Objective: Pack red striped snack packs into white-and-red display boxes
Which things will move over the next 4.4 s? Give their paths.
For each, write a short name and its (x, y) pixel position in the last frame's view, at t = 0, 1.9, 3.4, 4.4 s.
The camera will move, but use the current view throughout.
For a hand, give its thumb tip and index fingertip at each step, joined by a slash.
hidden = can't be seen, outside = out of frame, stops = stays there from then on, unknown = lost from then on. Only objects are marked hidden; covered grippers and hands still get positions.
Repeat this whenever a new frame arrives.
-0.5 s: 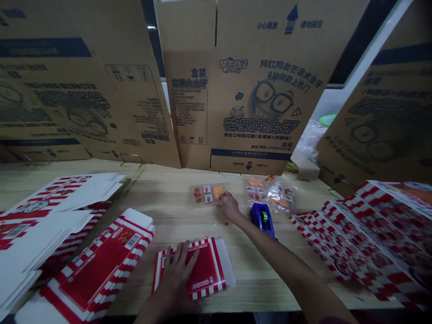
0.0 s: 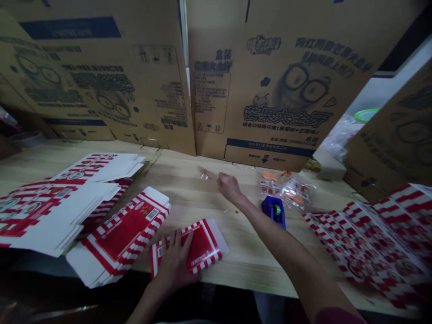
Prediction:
red and white striped box: (190, 249) (189, 252) (216, 292) (215, 311)
left hand: (193, 274)/(191, 232) (196, 276)/(191, 234) (204, 263)/(199, 234) (204, 260)/(206, 260)

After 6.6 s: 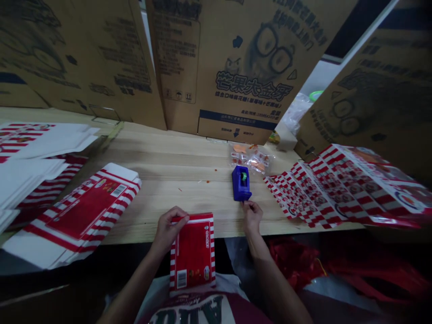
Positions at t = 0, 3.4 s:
left hand: (188, 217)/(186, 222) (105, 197)/(71, 165)

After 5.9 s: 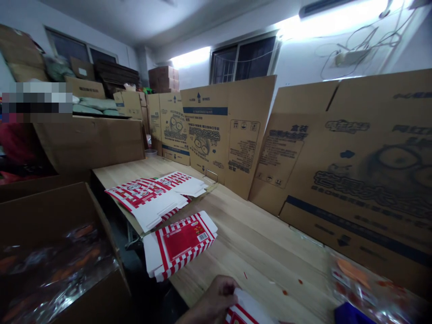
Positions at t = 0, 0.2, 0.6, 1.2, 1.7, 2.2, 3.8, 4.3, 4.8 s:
red and white striped box: (246, 313) (244, 317) (246, 319) outside outside outside (235, 317) (226, 313) (228, 311)
clear snack pack: (388, 302) (388, 302) (388, 302) (388, 302) (388, 302) (388, 302) (388, 302) (419, 321) (387, 287)
left hand: (240, 302)/(239, 293) (236, 311)/(238, 305) (238, 313)/(245, 310) (242, 313)/(238, 318) (243, 319)/(243, 318) (246, 317)/(242, 306) (235, 257)/(229, 249) (209, 308)/(215, 277) outside/(243, 297)

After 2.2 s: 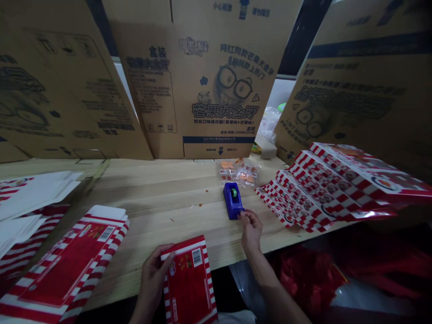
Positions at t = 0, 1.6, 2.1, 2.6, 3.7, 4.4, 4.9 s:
red and white striped box: (188, 283) (164, 264) (167, 260) (167, 258) (152, 261) (159, 264) (148, 272)
clear snack pack: (248, 174) (248, 174) (245, 172) (234, 166) hidden (207, 238) (191, 229)
left hand: (174, 254)/(172, 247) (143, 227)/(139, 223) (151, 274)/(145, 250) (165, 295)/(175, 237) (171, 267)/(153, 236) (173, 279)/(161, 241) (167, 283)/(151, 247)

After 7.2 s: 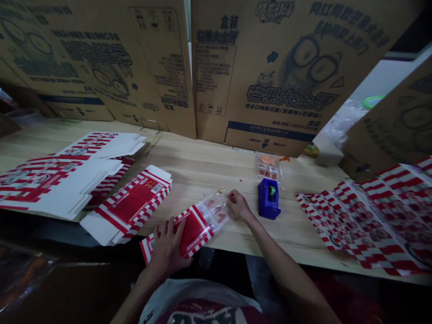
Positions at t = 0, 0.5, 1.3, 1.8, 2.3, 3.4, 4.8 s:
red and white striped box: (178, 238) (168, 248) (167, 250) (163, 255) (162, 255) (178, 244) (203, 252)
clear snack pack: (216, 211) (212, 214) (210, 216) (210, 216) (212, 216) (212, 221) hidden
left hand: (185, 254)/(184, 219) (175, 265)/(174, 227) (174, 269)/(173, 230) (171, 273)/(170, 234) (169, 274)/(168, 234) (186, 265)/(184, 225) (203, 223)/(204, 220)
right hand: (229, 202)/(228, 198) (231, 201)/(228, 199) (224, 204)/(220, 201) (228, 202)/(224, 199) (233, 202)/(229, 198) (214, 215)/(211, 216) (218, 212)/(221, 208)

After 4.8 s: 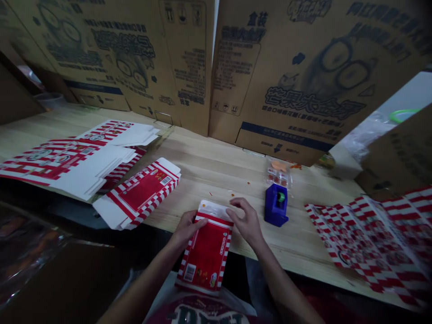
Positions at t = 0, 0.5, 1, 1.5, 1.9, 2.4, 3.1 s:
right hand: (225, 211)/(228, 208) (207, 209)/(203, 208) (207, 204)/(203, 203) (209, 202)/(205, 204) (207, 202)/(206, 199) (236, 178)/(232, 177) (230, 190)/(228, 190)

